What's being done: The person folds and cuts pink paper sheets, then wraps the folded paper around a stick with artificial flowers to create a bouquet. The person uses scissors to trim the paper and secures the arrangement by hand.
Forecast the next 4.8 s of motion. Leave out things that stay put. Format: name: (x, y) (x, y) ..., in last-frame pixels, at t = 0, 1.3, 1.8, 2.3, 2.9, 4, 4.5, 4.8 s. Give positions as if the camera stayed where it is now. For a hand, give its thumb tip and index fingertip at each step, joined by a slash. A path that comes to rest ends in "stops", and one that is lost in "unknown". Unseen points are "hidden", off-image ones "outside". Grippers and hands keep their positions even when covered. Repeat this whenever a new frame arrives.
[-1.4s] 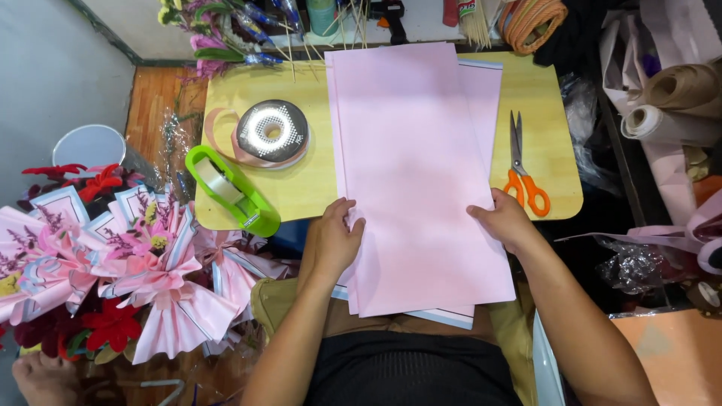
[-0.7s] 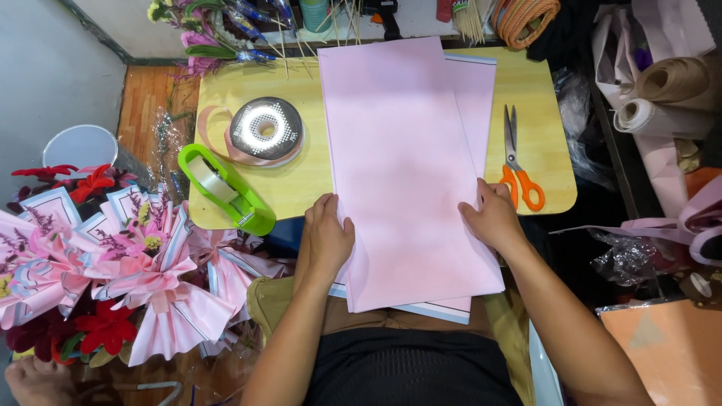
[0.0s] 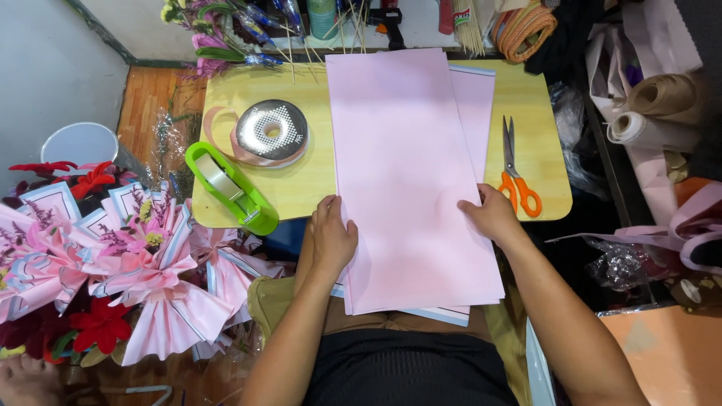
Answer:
stack of pink paper sheets: (408, 178) (426, 187) (563, 257) (570, 286) (468, 180) (436, 209) (454, 205) (392, 187)
left hand: (351, 226)/(339, 200) (353, 223)/(342, 199) (308, 137)/(286, 94) (367, 127)/(389, 108) (307, 139)/(308, 149) (307, 202)/(298, 196) (305, 201)/(310, 207) (319, 199)/(315, 196)
right hand: (466, 202)/(478, 189) (479, 197)/(484, 190) (653, 223)/(638, 222) (659, 289)/(637, 296) (577, 156)/(571, 155) (567, 256)/(567, 262) (624, 226)/(626, 236) (483, 194)/(485, 201)

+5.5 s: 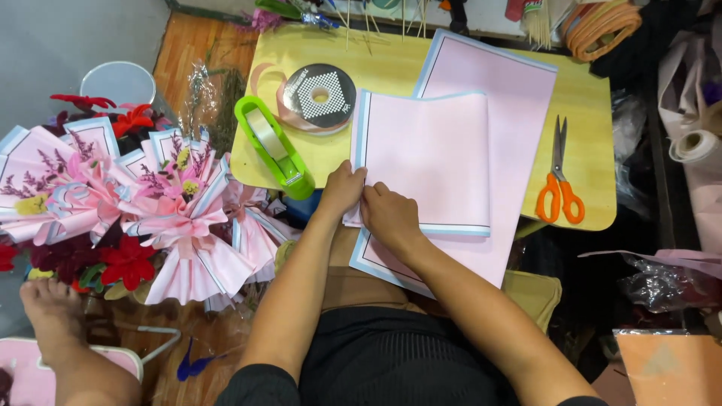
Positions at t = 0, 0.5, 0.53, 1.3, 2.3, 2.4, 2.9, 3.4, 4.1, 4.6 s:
stack of pink paper sheets: (421, 161) (421, 162) (422, 162) (425, 158) (422, 127) (423, 127) (415, 130) stops
left hand: (367, 170)/(357, 174) (362, 173)/(356, 172) (362, 172)/(356, 172) (364, 170)/(349, 164) (355, 136)/(345, 133) (354, 140)/(346, 131) (492, 135)/(482, 127) (492, 116)/(488, 85) (479, 135)/(477, 118) (486, 140)/(479, 119)
right hand: (365, 205)/(367, 198) (357, 208)/(362, 195) (356, 215)/(363, 194) (450, 189)/(467, 164) (444, 164)/(473, 144) (444, 163)/(474, 143) (440, 164)/(472, 141) (440, 161)/(477, 143) (440, 172)/(474, 143) (549, 209)/(575, 183)

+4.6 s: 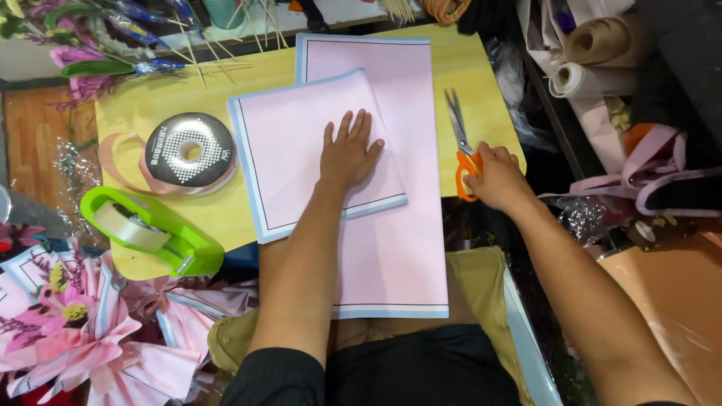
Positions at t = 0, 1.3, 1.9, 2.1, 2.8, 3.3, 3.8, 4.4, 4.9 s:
orange-handled scissors: (465, 149) (413, 220) (413, 218) (416, 217) (413, 204) (413, 200) (413, 189) (407, 174) (403, 165)
left hand: (381, 140)/(369, 117) (381, 140)/(372, 119) (381, 143)/(371, 119) (381, 143)/(370, 119) (378, 141)/(370, 118) (377, 123)/(371, 104) (377, 121)/(369, 96) stops
right hand: (467, 180)/(482, 145) (399, 248)/(426, 238) (404, 251)/(422, 239) (412, 254)/(426, 241) (401, 233)/(422, 221) (398, 228)/(424, 217) (418, 216)/(428, 207) (409, 201)/(419, 191) (407, 179)/(413, 183)

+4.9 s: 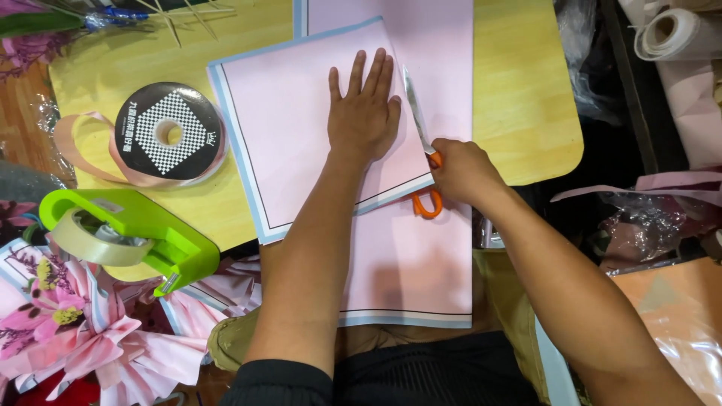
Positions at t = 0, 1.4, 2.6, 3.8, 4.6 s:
stack of pink paper sheets: (320, 127) (320, 127) (320, 126) (334, 142) (337, 138)
orange-handled scissors: (429, 151) (413, 95) (400, 90) (469, 104) (469, 104)
left hand: (395, 97)/(388, 57) (393, 96)/(384, 55) (404, 108)/(360, 44) (229, 15)/outside (263, 237)/(268, 245)
right hand: (432, 170)/(439, 173) (416, 115)/(427, 120) (417, 107)/(414, 110) (410, 96)/(400, 84) (378, 74)/(389, 64)

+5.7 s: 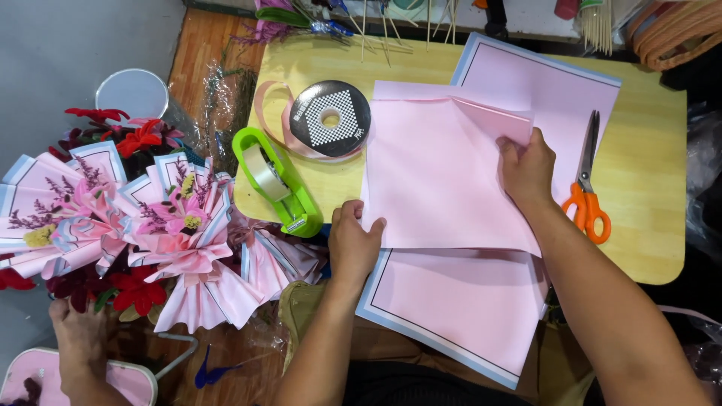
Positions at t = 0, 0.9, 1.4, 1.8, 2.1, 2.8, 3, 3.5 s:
stack of pink paper sheets: (449, 169) (448, 167) (452, 183) (447, 159) (447, 156) (530, 208) (481, 156) (461, 166)
left hand: (382, 220)/(360, 206) (371, 234)/(369, 205) (369, 215)/(373, 207) (367, 216)/(383, 203) (371, 210)/(381, 200) (422, 247)/(403, 251) (423, 170)/(413, 166) (401, 169)/(378, 147)
right hand: (502, 140)/(517, 141) (475, 161)/(496, 144) (468, 245)/(471, 197) (468, 168)/(470, 138) (443, 264)/(448, 198) (678, 206)/(652, 197) (533, 129)/(565, 61) (554, 169)/(595, 148)

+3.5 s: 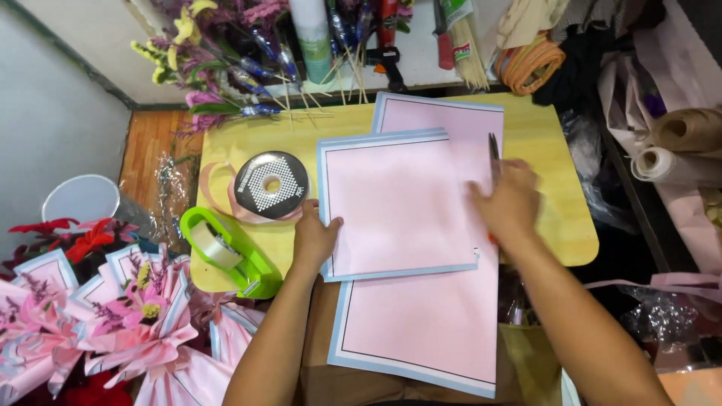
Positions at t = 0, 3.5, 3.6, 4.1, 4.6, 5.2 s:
stack of pink paper sheets: (395, 205) (377, 227) (377, 227) (380, 213) (386, 212) (386, 212)
orange-handled scissors: (496, 175) (496, 175) (496, 175) (496, 175) (430, 185) (451, 243)
left hand: (339, 219)/(317, 205) (339, 310)/(336, 303) (344, 290)/(342, 274) (335, 276)/(341, 267) (340, 272)/(340, 267) (339, 252)/(339, 249)
right hand: (466, 192)/(492, 168) (451, 287)/(459, 268) (449, 287)/(456, 261) (449, 278)/(448, 259) (436, 204)/(441, 179) (459, 259)/(445, 231)

